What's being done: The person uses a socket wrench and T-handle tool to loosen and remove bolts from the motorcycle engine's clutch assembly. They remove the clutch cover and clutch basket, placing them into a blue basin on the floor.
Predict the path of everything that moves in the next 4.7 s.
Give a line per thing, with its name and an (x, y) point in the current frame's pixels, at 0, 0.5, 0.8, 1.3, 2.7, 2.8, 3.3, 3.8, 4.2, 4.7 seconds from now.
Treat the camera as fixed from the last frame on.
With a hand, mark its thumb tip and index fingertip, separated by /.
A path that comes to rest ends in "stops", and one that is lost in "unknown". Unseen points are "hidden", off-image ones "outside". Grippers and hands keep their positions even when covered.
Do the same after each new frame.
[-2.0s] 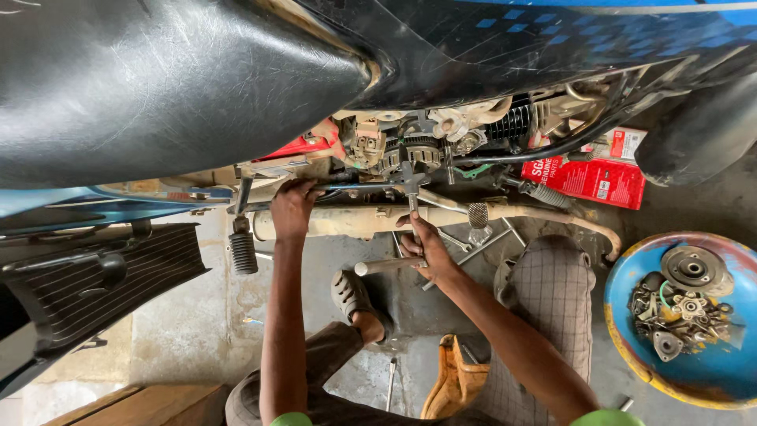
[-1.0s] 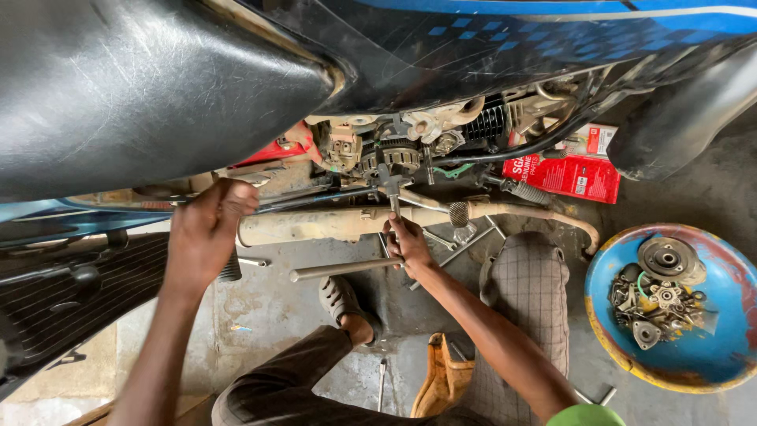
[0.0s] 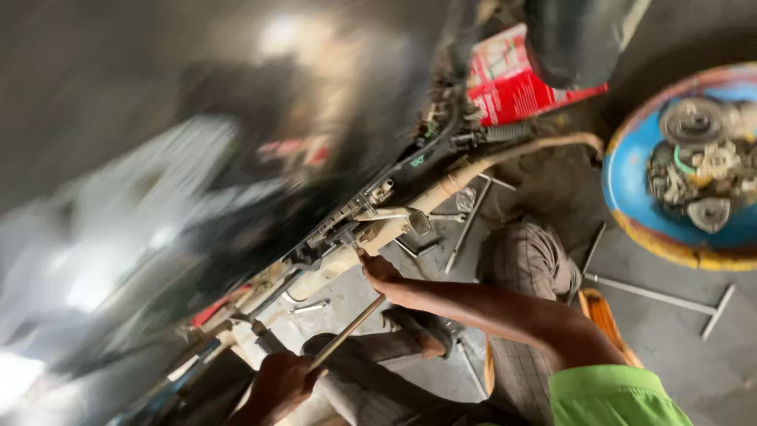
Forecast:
long steel socket with extension: (355, 247) (347, 258) (344, 260) hidden (371, 230) (368, 228) (381, 271) (450, 279) (492, 229) (527, 234)
long steel wrench handle bar: (347, 333) (329, 347) (323, 347) hidden (436, 257) (440, 250) (452, 303) (463, 351) (467, 309) (519, 386)
clutch holder tool with round plate and thin handle: (295, 282) (295, 282) (295, 282) hidden (326, 264) (330, 251) (341, 244) (420, 266) (423, 298) (423, 298)
left hand: (326, 370)/(310, 370) (308, 378)/(292, 382) (307, 359)/(305, 359) (443, 232)/(448, 223) (339, 266)/(325, 260) (344, 230)/(326, 224) (360, 222)/(355, 213) (444, 255)/(441, 248) (465, 265)/(467, 251) (541, 356)/(534, 335)
right hand: (363, 248)/(365, 274) (352, 257)/(357, 281) (348, 262)/(356, 283) (369, 262)/(379, 269) (379, 247)/(383, 230) (380, 249)/(384, 228) (388, 293)/(389, 288) (466, 298)/(467, 296) (492, 227)/(491, 243) (526, 203)/(526, 237)

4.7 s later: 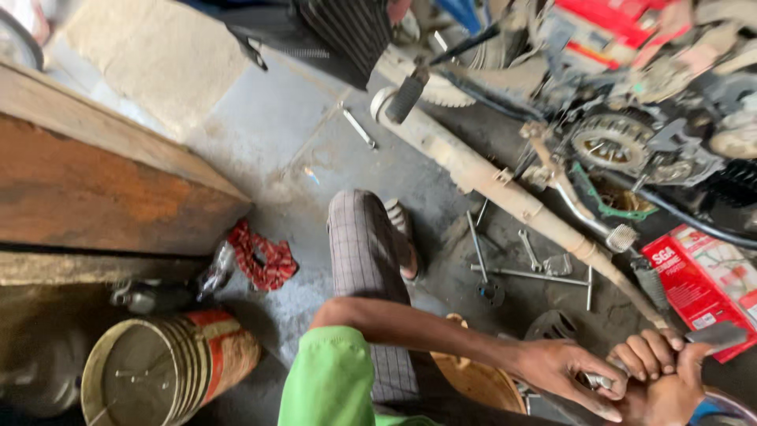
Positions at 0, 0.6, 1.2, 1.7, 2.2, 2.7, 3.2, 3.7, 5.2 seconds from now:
long steel socket with extension: (671, 359) (662, 330) (586, 247) (580, 194) stops
long steel wrench handle bar: (565, 409) (490, 258) (465, 280) stops
left hand: (607, 421)/(600, 402) (561, 334)/(551, 322) (581, 233)/(576, 244) (582, 189)/(583, 196) (585, 186)/(585, 192) (591, 182)/(588, 184) (598, 186)/(587, 176) (593, 184)/(587, 175) (579, 181)/(600, 171)
right hand: (715, 350)/(674, 359) (676, 317)/(650, 304) (576, 258)/(572, 243) (571, 204)/(573, 191) (571, 208)/(568, 195) (573, 203)/(574, 190) (570, 191)/(568, 192) (566, 194)/(551, 200) (555, 191)/(544, 197)

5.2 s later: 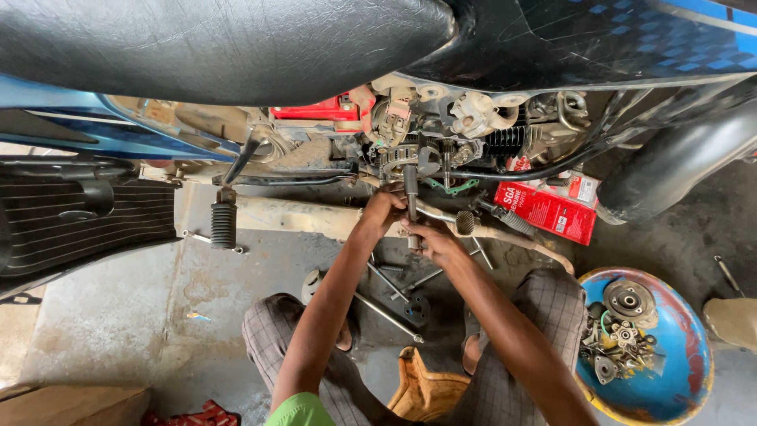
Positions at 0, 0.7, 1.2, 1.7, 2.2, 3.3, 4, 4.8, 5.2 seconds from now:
long steel socket with extension: (412, 207) (413, 204) (408, 205) (407, 225) (438, 263) (416, 306) (424, 319) stops
small metal clutch nut with washer: hidden hidden hidden hidden (409, 234) (378, 232) hidden hidden hidden
left hand: (406, 198)/(415, 180) (400, 189)/(412, 177) (396, 192)/(403, 175) (403, 175)/(414, 177) (422, 229)/(426, 227) (376, 203)/(383, 213) (384, 177)/(409, 179) (380, 171)/(406, 160) (379, 171)/(409, 162)
right hand: (396, 215)/(393, 222) (404, 196)/(388, 200) (388, 202)/(387, 206) (395, 220)/(388, 216) (425, 266)/(418, 266) (407, 303)/(410, 295) (413, 168)/(410, 148) (402, 170)/(412, 156) (404, 177)/(415, 170)

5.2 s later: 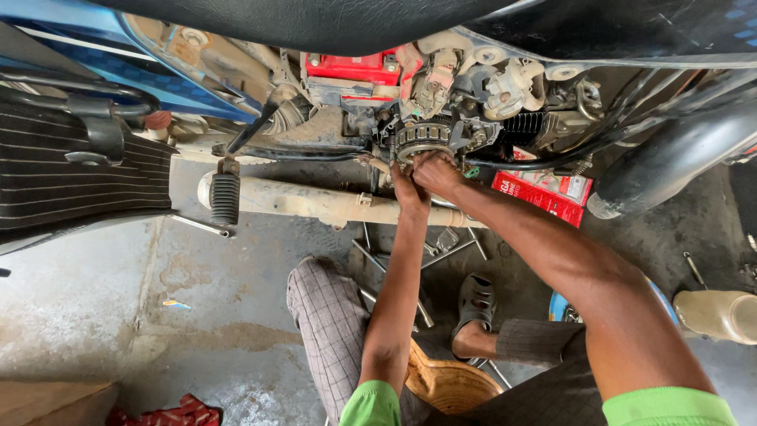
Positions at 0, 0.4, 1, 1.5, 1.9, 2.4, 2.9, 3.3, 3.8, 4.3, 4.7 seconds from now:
round silver clutch hub with plates: (425, 148) (426, 168) (429, 220) (436, 243) (508, 273) (630, 350) (599, 356) stops
small metal clutch nut with washer: hidden hidden hidden hidden hidden hidden hidden (582, 350) (566, 356) (570, 355) (578, 360)
left hand: (388, 152)/(418, 146) (388, 156)/(426, 154) (398, 192)/(448, 183) (398, 229)/(418, 238) (484, 260)/(484, 266) (565, 313)/(579, 298) (586, 344)/(574, 351) (590, 323)/(598, 343) (579, 339)/(580, 352) (588, 332)/(585, 355) (608, 343)/(591, 357)
right hand: (418, 158)/(431, 151) (416, 170)/(417, 159) (460, 215)/(443, 219) (466, 239)/(461, 228) (545, 282)/(537, 254) (652, 351)/(648, 351) (617, 355)/(622, 367) (595, 355)/(599, 342) (577, 356)/(581, 351) stops

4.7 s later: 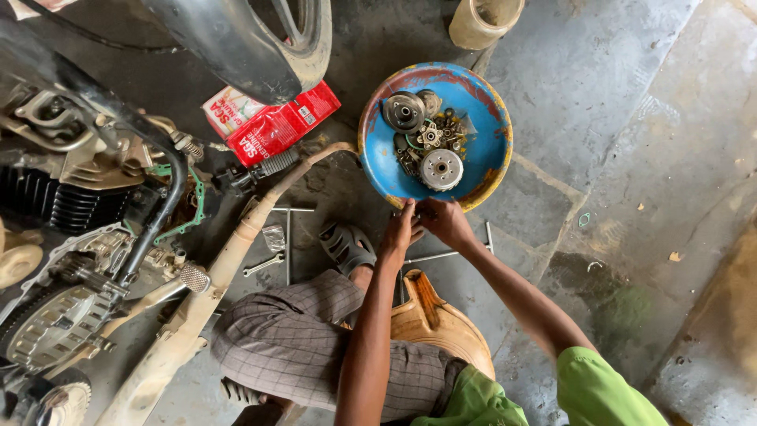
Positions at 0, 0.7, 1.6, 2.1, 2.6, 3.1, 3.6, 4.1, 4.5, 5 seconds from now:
slotted clutch basket with gear ring: (54, 327) (54, 327) (60, 318) (67, 312) (66, 315) (127, 323) (244, 334) (256, 349) (266, 323) (266, 332)
small metal clutch nut with washer: (416, 217) (393, 160) hidden hidden hidden hidden hidden hidden hidden hidden
left hand: (412, 188)/(425, 196) (180, 398)/(192, 375) (50, 318)/(52, 325) (84, 311)/(64, 325) (82, 313)/(55, 327) (148, 324)/(144, 327) (73, 289)/(76, 275) (88, 273)/(129, 253) (77, 249)/(107, 233) (67, 268)/(116, 237)
right hand: (415, 213)/(413, 204) (383, 161)/(378, 143) (88, 289)/(11, 271) (94, 279)/(17, 268) (91, 284)/(19, 280) (132, 304)/(92, 296) (260, 305)/(226, 297) (262, 334)/(235, 320) (280, 309)/(255, 300) (271, 312)/(253, 302)

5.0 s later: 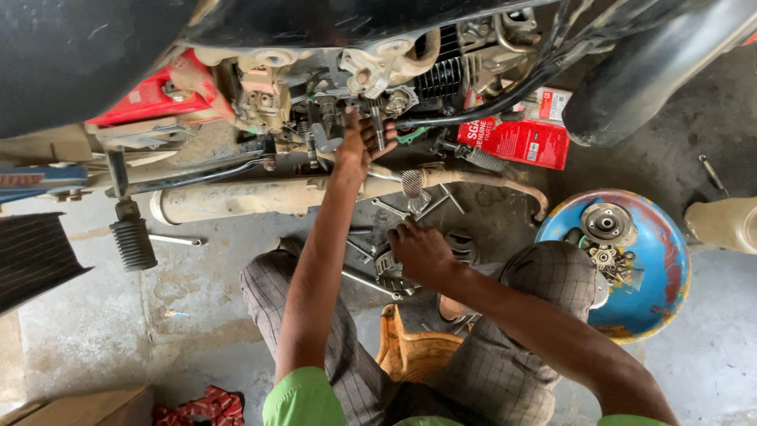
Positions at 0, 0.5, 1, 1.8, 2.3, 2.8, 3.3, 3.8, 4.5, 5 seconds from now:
slotted clutch basket with gear ring: (395, 267) (398, 268) (400, 266) (400, 267) (360, 199) (337, 145) (348, 174) (386, 202) stops
left hand: (352, 99)/(385, 110) (371, 84)/(390, 97) (386, 106)/(397, 113) (384, 112)/(393, 118) (319, 166)/(323, 157) (329, 138)/(323, 136) (330, 176)/(328, 179) (359, 210)/(355, 209) (355, 207)/(354, 198) unknown
right hand: (407, 258)/(402, 238) (406, 262)/(401, 237) (410, 260)/(401, 236) (409, 263)/(402, 236) (381, 191)/(377, 160) (354, 133)/(351, 101) (360, 167)/(365, 147) (401, 197)/(415, 183) (401, 199)/(413, 187) (406, 195)/(412, 190)

